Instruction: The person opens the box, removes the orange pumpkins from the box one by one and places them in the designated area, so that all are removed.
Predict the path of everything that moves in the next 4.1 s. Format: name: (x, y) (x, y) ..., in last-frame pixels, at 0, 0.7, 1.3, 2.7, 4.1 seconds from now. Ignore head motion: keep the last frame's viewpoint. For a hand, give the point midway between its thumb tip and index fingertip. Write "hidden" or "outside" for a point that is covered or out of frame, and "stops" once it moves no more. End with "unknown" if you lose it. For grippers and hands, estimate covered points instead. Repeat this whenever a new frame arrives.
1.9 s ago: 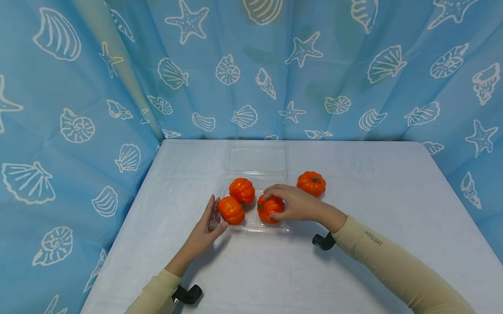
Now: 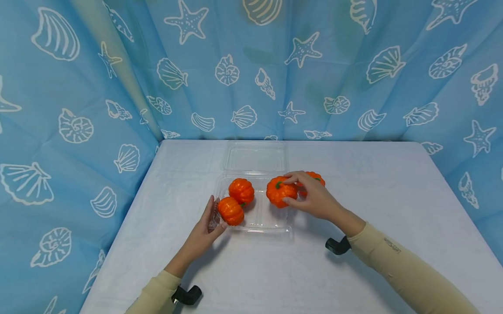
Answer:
small orange pumpkin: (281, 191) (293, 187) (312, 180) (343, 185) (337, 187)
right hand: (287, 191) (299, 187) (318, 180) (348, 184) (344, 185)

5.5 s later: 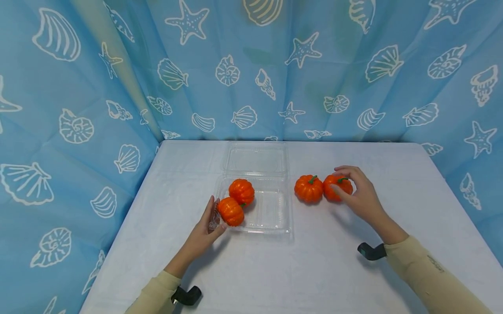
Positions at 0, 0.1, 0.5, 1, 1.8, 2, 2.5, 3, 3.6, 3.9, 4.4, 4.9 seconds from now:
small orange pumpkin: (241, 192) (241, 192) (241, 192) (241, 192) (241, 192) (241, 192) (241, 192) (241, 192) (253, 194) (263, 195) stops
right hand: (332, 180) (329, 179) (313, 181) (296, 178) (270, 172) (264, 171) (251, 178) (245, 185) (257, 189) (266, 191) stops

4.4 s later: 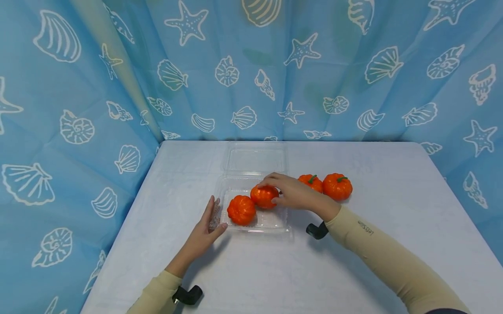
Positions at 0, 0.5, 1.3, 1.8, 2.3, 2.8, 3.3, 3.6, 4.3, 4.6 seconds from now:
small orange pumpkin: (264, 195) (265, 196) (267, 201) (267, 202) (267, 202) (270, 195) (274, 190) (278, 188) (291, 187) (298, 188)
right hand: (269, 194) (267, 195) (266, 198) (267, 199) (268, 199) (270, 194) (276, 190) (281, 188) (295, 187) (302, 188)

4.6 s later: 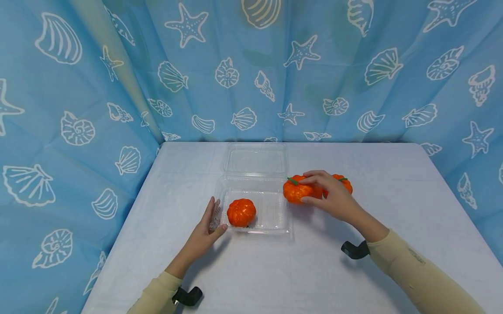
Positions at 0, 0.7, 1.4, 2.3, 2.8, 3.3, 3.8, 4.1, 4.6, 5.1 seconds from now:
small orange pumpkin: (298, 189) (308, 201) (308, 208) stops
right hand: (302, 190) (314, 202) (313, 208) (316, 208) (316, 209) (315, 204) (308, 200) (300, 196) (284, 188) (269, 184)

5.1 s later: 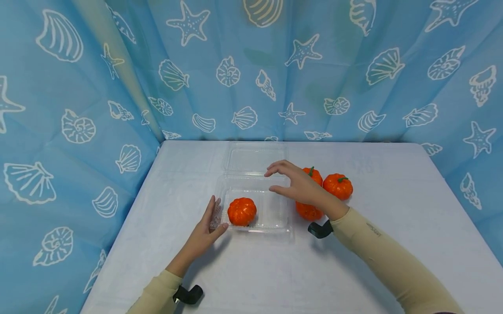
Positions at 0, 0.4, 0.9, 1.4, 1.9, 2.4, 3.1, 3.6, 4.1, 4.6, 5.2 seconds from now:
small orange pumpkin: (242, 211) (242, 211) (242, 211) (241, 212) (242, 212) (244, 210) (252, 205) (259, 203) (264, 203) (266, 204) (264, 199)
right hand: (270, 183) (259, 187) (246, 197) (242, 208) (244, 213) (244, 208) (250, 203) (258, 198) (265, 197) stops

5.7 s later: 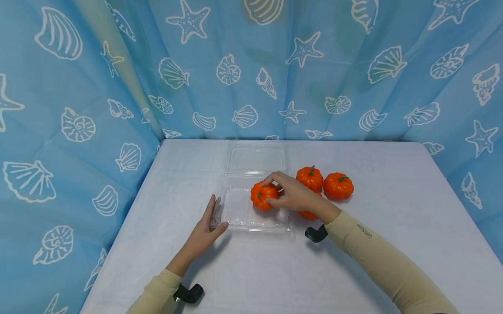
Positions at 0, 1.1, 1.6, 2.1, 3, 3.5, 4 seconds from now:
small orange pumpkin: (265, 195) (274, 190) (286, 188) (301, 185) (339, 191) (345, 205) (342, 205)
right hand: (270, 193) (281, 186) (292, 185) (307, 182) (345, 187) (351, 200) (348, 199)

